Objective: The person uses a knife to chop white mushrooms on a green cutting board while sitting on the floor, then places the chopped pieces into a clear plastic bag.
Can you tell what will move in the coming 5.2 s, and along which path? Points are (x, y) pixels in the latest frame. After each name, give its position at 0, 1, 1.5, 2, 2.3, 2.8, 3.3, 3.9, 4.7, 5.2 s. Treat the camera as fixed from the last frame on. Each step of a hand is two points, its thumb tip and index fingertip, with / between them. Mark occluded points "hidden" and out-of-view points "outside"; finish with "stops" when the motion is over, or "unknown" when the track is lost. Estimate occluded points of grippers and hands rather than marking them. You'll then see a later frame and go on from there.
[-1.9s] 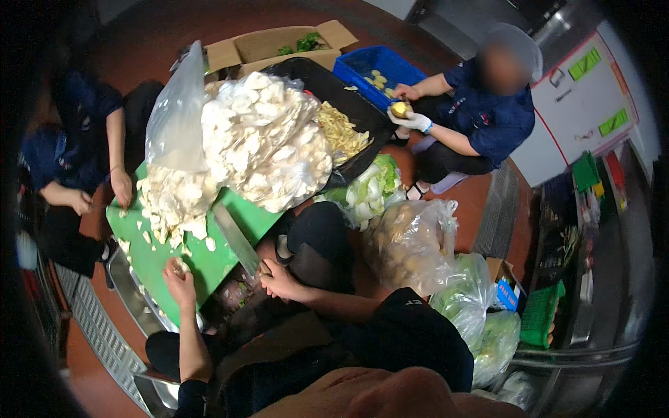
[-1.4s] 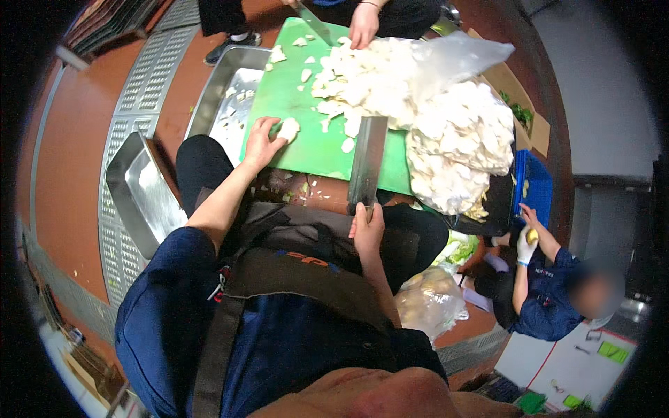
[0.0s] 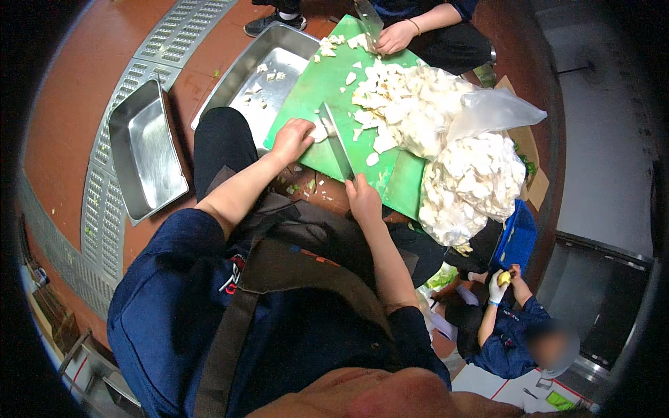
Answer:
steel cleaver: (338, 146) (343, 152) (349, 154) (337, 148) (355, 145) (344, 161) (332, 158) (324, 157) (304, 129) (371, 180)
white mushroom piece: (318, 131) (317, 127) (328, 126) (328, 127) (317, 133) (320, 135) (316, 133) (313, 133) (261, 85) hidden
left hand: (311, 137)/(313, 129) (304, 131)/(313, 115) (326, 138)/(325, 118) (326, 136)/(324, 121) (311, 143)/(309, 119) (312, 146)/(308, 135) (311, 145)/(305, 130) (310, 142)/(309, 129) (281, 97)/(273, 82) (347, 116)/(346, 108)
right hand: (347, 182)/(357, 182) (348, 195)/(356, 193) (350, 198)/(357, 197) (337, 187)/(346, 189) (351, 189)/(361, 185) (346, 206)/(354, 203) (337, 202)/(344, 200) (328, 197)/(338, 197) (309, 173)/(319, 164) (363, 223)/(368, 217)

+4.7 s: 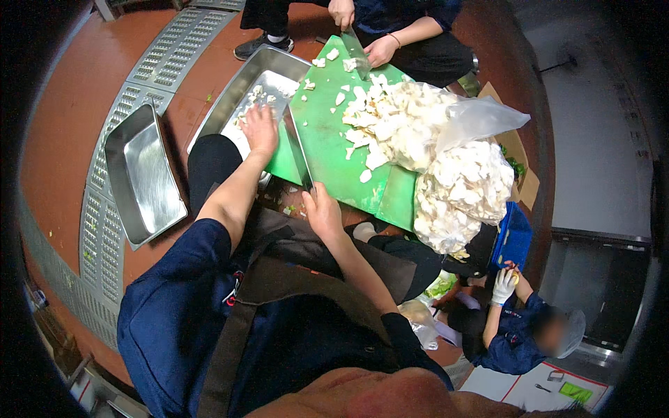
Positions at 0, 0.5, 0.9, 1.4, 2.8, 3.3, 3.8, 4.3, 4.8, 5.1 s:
steel cleaver: (298, 152) (365, 197) (354, 197) (352, 194) (326, 170) (321, 179) (323, 174) (351, 182) (362, 193) (353, 189)
white mushroom piece: hidden hidden (359, 125) (316, 143) (313, 154) (308, 155) (312, 152) hidden hidden hidden
white mushroom piece: hidden hidden hidden hidden hidden hidden hidden hidden (344, 139) (320, 150)
left hand: (274, 121)/(265, 106) (338, 136)/(337, 129) (357, 130)/(360, 124) (304, 143)/(310, 137) (305, 157)/(304, 153) (303, 158)/(301, 151) (307, 152)/(313, 143) (318, 127)/(323, 113) (338, 140)/(340, 133) (313, 164)/(314, 153)
right hand: (306, 194)/(315, 185) (361, 238)/(364, 233) (352, 236)/(357, 231) (349, 234)/(354, 230) (333, 211)/(338, 208) (328, 218)/(336, 217) (321, 213)/(328, 207) (347, 221)/(352, 216) (355, 235)/(357, 231) (349, 232)/(354, 226)

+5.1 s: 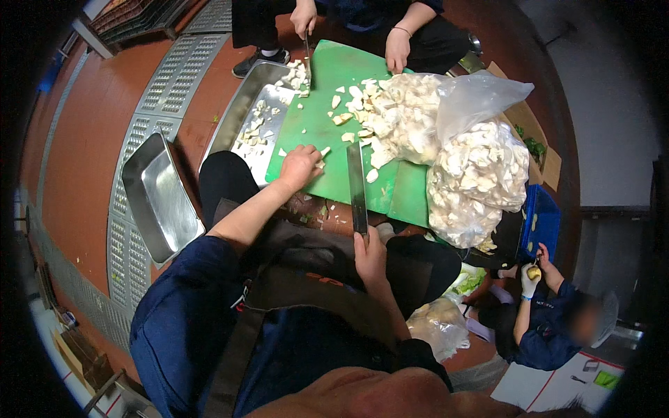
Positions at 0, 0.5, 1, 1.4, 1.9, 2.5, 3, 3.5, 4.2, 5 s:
steel cleaver: (358, 190) (336, 181) (331, 182) (328, 179) (368, 173) (300, 161) (319, 153) (344, 160) (357, 179) (338, 178)
white mushroom piece: (323, 155) (321, 164) (314, 165) (315, 166) (325, 149) (302, 132) (305, 134) (311, 138) hidden hidden
white mushroom piece: hidden hidden hidden hidden hidden (339, 117) (339, 117) (339, 117) (344, 116) (328, 152)
left hand: (317, 170)/(317, 159) (316, 172)/(318, 158) (311, 173)/(309, 160) (313, 171)/(311, 161) (330, 172)/(336, 148) (287, 136)/(282, 124) (300, 139)/(301, 132) (311, 147)/(306, 126) (338, 129)/(339, 117) (324, 159)/(322, 153)
right hand: (358, 234)/(363, 228) (344, 219)/(352, 214) (344, 223)/(352, 220) (338, 216)/(346, 212) (363, 213)/(371, 207) (310, 197)/(318, 188) (329, 193)/(336, 185) (343, 200)/(350, 192) (353, 217)/(361, 210) (344, 218)/(351, 213)

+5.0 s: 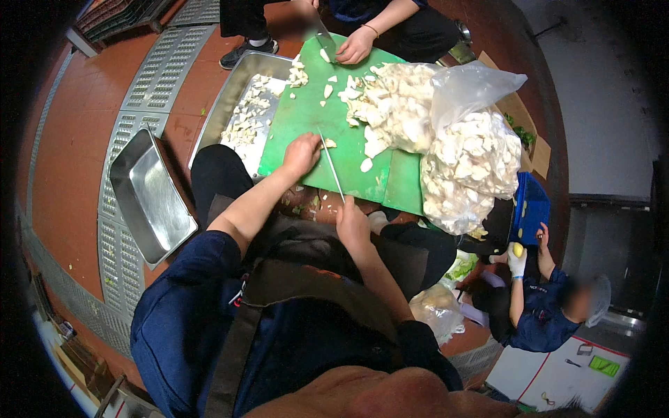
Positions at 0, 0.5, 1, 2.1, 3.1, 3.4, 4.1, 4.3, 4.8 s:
steel cleaver: (332, 169) (331, 171) (357, 179) (337, 177) (344, 170) (316, 169) (379, 185) (361, 173) (364, 178)
white mushroom piece: hidden hidden (345, 104) (318, 148) (314, 150) (295, 137) hidden hidden hidden
white mushroom piece: hidden hidden hidden hidden hidden hidden (367, 146) (355, 129) (316, 125)
left hand: (317, 150)/(316, 145) (317, 148)/(319, 139) (333, 120)/(343, 106) (316, 156)/(312, 148) (313, 157)/(312, 143) (298, 140)/(299, 130) (364, 158)/(362, 123) (348, 140)/(352, 116) (316, 136)/(318, 119)
right hand: (339, 210)/(346, 204) (330, 209)/(338, 202) (353, 219)/(360, 213) (346, 219)/(351, 209) (348, 213)/(355, 204) (321, 206)/(327, 199) (367, 217)/(373, 212) (351, 208)/(359, 200) (358, 217)/(366, 206)

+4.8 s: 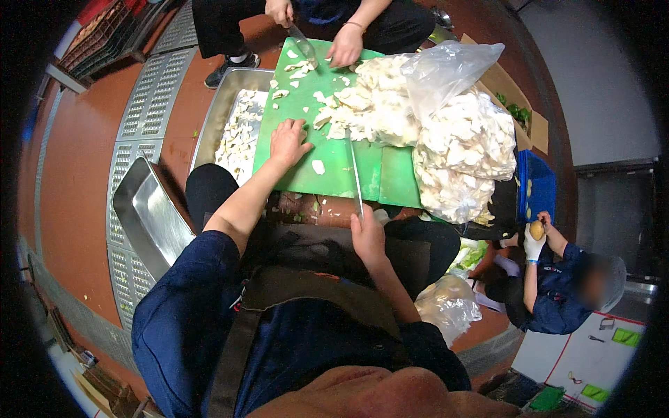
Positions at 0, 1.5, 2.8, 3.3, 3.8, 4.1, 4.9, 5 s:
steel cleaver: (355, 178) (320, 166) (321, 166) (320, 171) (341, 177) (301, 169) (346, 178) (344, 177)
white mushroom piece: (302, 131) (292, 151) (291, 150) (310, 159) (284, 148) (284, 140) hidden hidden
white mushroom piece: hidden hidden hidden hidden hidden (323, 118) (317, 123) (309, 138)
left hand: (304, 142)/(303, 125) (274, 159)/(289, 135) (299, 167)/(284, 142) (312, 165)/(304, 146) (300, 156)/(291, 136) (288, 147)/(281, 132) (307, 131)/(305, 125) (298, 146)/(298, 141)
right hand: (353, 217)/(360, 205) (331, 209)/(337, 203) (330, 210)/(337, 199) (325, 207)/(332, 197) (341, 216)/(348, 204) (310, 207)/(316, 196) (349, 221)/(355, 214) (347, 221)/(353, 214)

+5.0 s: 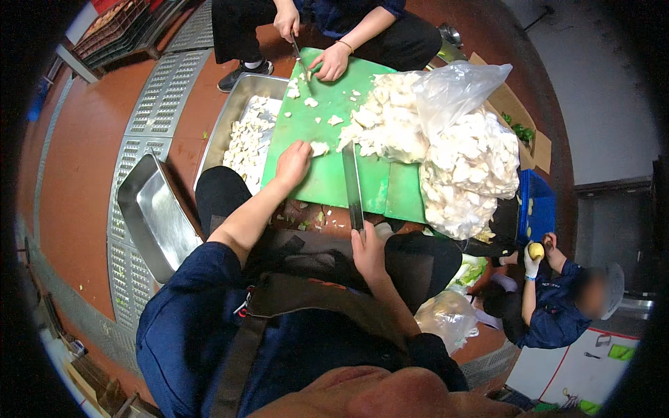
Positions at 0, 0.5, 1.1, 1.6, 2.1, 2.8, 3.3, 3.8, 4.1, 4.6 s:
steel cleaver: (352, 188) (331, 191) (327, 182) (319, 188) (348, 193) (363, 194) (368, 192) (340, 190) (330, 183) (323, 175)
white mushroom piece: (319, 148) (312, 169) (310, 169) (315, 167) (322, 166) hidden hidden hidden hidden hidden
white mushroom piece: hidden hidden hidden hidden hidden hidden (342, 128) (302, 159) stops
left hand: (308, 156)/(308, 150) (306, 174)/(302, 168) (304, 175)/(301, 170) (304, 176)/(301, 170) (316, 176)/(321, 151) (320, 138)/(319, 114) (336, 126)/(332, 120) (295, 173)/(286, 166) (300, 164)/(293, 152) (301, 166)/(295, 152)
right hand: (353, 231)/(359, 225) (341, 233)/(348, 229) (335, 222)/(342, 216) (331, 226)/(338, 223) (348, 230)/(354, 226) (357, 231)/(360, 230) (364, 233)/(367, 227) (346, 233)/(351, 224) (340, 225)/(346, 216) (332, 211)/(340, 207)

